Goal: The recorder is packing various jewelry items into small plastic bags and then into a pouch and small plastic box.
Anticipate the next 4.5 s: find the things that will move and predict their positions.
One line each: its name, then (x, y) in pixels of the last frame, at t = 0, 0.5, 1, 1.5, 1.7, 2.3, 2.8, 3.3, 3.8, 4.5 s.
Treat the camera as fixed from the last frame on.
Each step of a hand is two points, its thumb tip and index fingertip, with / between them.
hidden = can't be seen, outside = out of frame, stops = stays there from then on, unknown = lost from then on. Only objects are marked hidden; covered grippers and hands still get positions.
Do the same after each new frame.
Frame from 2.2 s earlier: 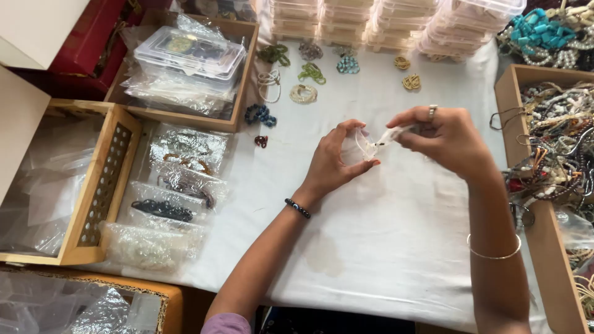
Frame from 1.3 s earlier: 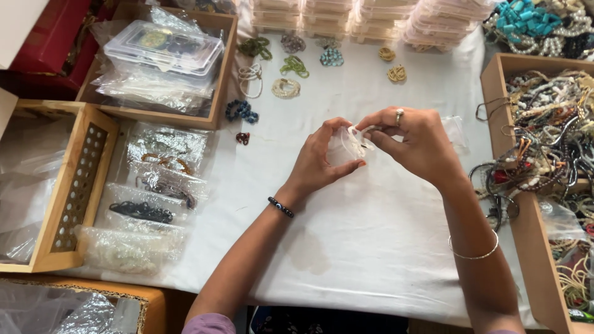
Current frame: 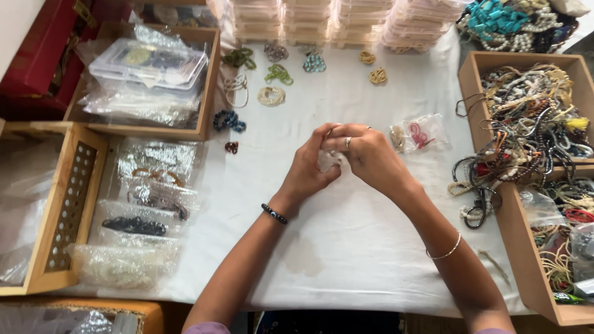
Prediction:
white bead strand: (329, 158) (325, 151) (320, 154) (320, 158) (316, 153) (342, 140) (370, 125) (337, 149) (328, 147) (446, 158)
small clear plastic bag for white beads: (329, 160) (325, 152) (320, 154) (320, 156) (316, 151) (324, 150) (375, 120) (336, 146) (330, 144) (439, 151)
left hand: (337, 165)/(336, 123) (333, 163)/(324, 118) (336, 157)/(315, 114) (335, 159)/(319, 117) (337, 157)/(317, 116) (324, 140)/(321, 120) (304, 129)/(317, 118) (331, 148)/(327, 123) (325, 147)/(329, 137) (291, 125)/(340, 132)
right hand: (345, 149)/(323, 144) (340, 136)/(333, 123) (351, 149)/(323, 138) (347, 156)/(318, 149) (340, 165)/(308, 151) (326, 155)/(324, 146) (413, 114)/(411, 106) (351, 135)/(344, 127) (338, 146)/(338, 130) (406, 127)/(407, 138)

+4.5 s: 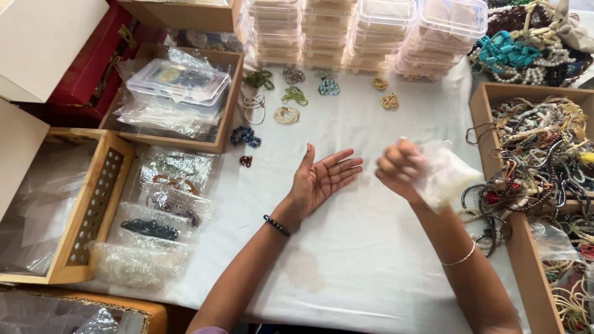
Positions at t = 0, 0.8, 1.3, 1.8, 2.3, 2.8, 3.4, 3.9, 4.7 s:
white bead strand: (453, 181) (348, 165) (399, 156) (408, 153) (416, 150) stops
small clear plastic bag for white beads: (445, 174) (349, 163) (400, 153) (408, 151) (417, 149) stops
dark red bead strand: (245, 161) (245, 161) (245, 161) (294, 179) (343, 197) hidden hidden hidden hidden
small clear plastic bag for dark red beads: hidden hidden hidden hidden hidden hidden (299, 122) (341, 157) (347, 152)
left hand: (306, 142)/(353, 151) (348, 170)/(356, 163) (318, 166)/(324, 161) (264, 158)/(264, 157) (169, 123)/(159, 115) (44, 177)/(53, 170) (300, 131)/(291, 127) (342, 157)/(338, 156) (348, 160)/(342, 158)
right hand: (415, 150)/(415, 161) (365, 155)/(361, 152) (405, 133)/(404, 140) (367, 149)/(364, 145) (327, 184)/(332, 200) (354, 198)/(363, 193) (310, 135)/(311, 137) (346, 148)/(345, 150) (350, 153)/(351, 148)

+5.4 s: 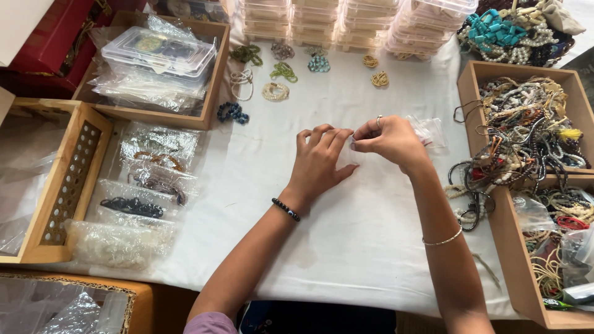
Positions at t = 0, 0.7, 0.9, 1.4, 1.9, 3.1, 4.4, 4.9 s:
dark red bead strand: hidden (337, 149) (336, 150) (339, 151) (343, 151) (357, 140) (354, 144) (349, 150)
left hand: (355, 167)/(350, 132) (358, 161)/(344, 128) (355, 159)/(344, 125) (350, 165)/(351, 128) (337, 141)/(351, 139) (346, 148)/(347, 147) (249, 252)/(249, 244) (37, 332)/(11, 309)
right hand: (354, 145)/(357, 139) (354, 141)/(349, 130) (344, 151)/(344, 140) (361, 144)/(356, 135) (363, 150)/(357, 143) (365, 143)/(363, 143) (370, 142)/(366, 141) (362, 148)/(360, 146)

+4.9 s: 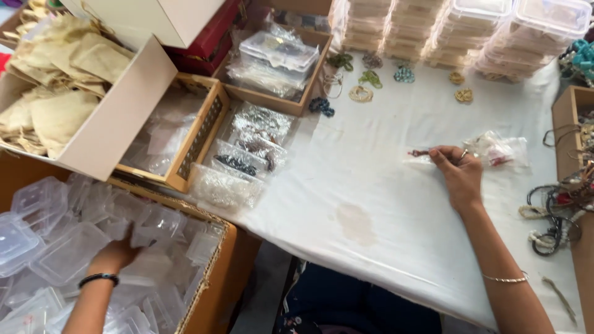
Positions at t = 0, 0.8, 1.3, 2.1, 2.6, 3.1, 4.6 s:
dark red bead strand: (420, 153) (416, 162) (414, 162) (452, 141) (425, 148) (432, 152) hidden
small clear plastic bag for dark red beads: (420, 155) (416, 163) (415, 165) (450, 139) (423, 151) (432, 155) (496, 153)
beige drawstring pouch: hidden hidden hidden (373, 94) (397, 122) (410, 132) (367, 124)
left hand: (143, 245)/(132, 224) (53, 72)/(63, 66) (73, 78)/(70, 77) (368, 93)/(357, 92) (408, 144)/(408, 139) (425, 152)/(424, 146) (339, 100)/(341, 88)
right hand: (434, 153)/(432, 151) (432, 160)/(430, 157) (431, 163)/(429, 159) (460, 151)/(460, 149) (439, 152)/(438, 149) (437, 153)/(434, 152) (478, 149)/(486, 150)

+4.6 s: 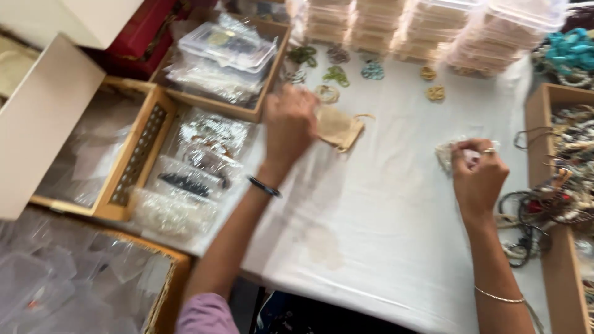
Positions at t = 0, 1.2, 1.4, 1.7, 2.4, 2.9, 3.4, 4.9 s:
white bead strand: (446, 156) (409, 160) (416, 163) (418, 158) (445, 146) (440, 143) (403, 166) (423, 155)
small clear plastic bag for white beads: (447, 154) (410, 159) (417, 162) (418, 158) (444, 146) (440, 144) (403, 166) (423, 155)
small clear plastic bag for dark red beads: (471, 156) hidden hidden hidden hidden hidden hidden (409, 158)
beige drawstring pouch: hidden hidden (162, 55) (232, 91) (450, 203) (383, 138) (384, 137) (378, 140)
left hand: (302, 108)/(303, 94) outside (150, 39)/(148, 30) (408, 231)/(433, 222) (441, 188)/(464, 170) (393, 158)/(389, 129) (411, 181)/(391, 131) (376, 166)/(377, 153)
right hand: (453, 152)/(461, 154) (431, 147)/(436, 144) (438, 152)/(442, 149) (441, 155)/(444, 152) (457, 154)/(464, 139) (455, 153)/(460, 149) (422, 170)/(424, 163) (432, 164)/(429, 150)

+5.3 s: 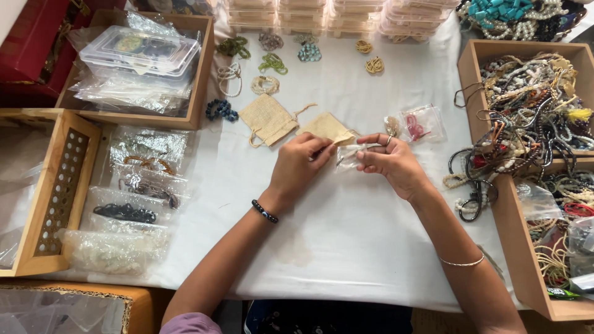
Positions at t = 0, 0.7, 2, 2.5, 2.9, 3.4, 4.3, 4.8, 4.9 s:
beige drawstring pouch: (327, 131) (321, 143) (346, 151) (233, 122) (237, 129) stops
small clear bag of gold beads: (392, 125) (392, 125) (392, 125) (385, 127) (382, 128) (377, 137) (378, 125) (357, 153) (358, 154)
left hand: (332, 148)/(330, 142) (345, 159)/(341, 155) (357, 177)/(364, 168) (256, 133)/(220, 109) (225, 92)/(178, 57) outside (318, 167)/(317, 149) (340, 149)/(338, 144) (343, 151)/(341, 146)
right hand: (362, 153)/(360, 141) (365, 147)/(369, 142) (359, 155)/(365, 149) (363, 132)/(363, 124) (374, 136)/(390, 128) (375, 139)/(380, 131) (387, 128)/(381, 119) (366, 150)/(367, 152) (366, 152)/(370, 152)

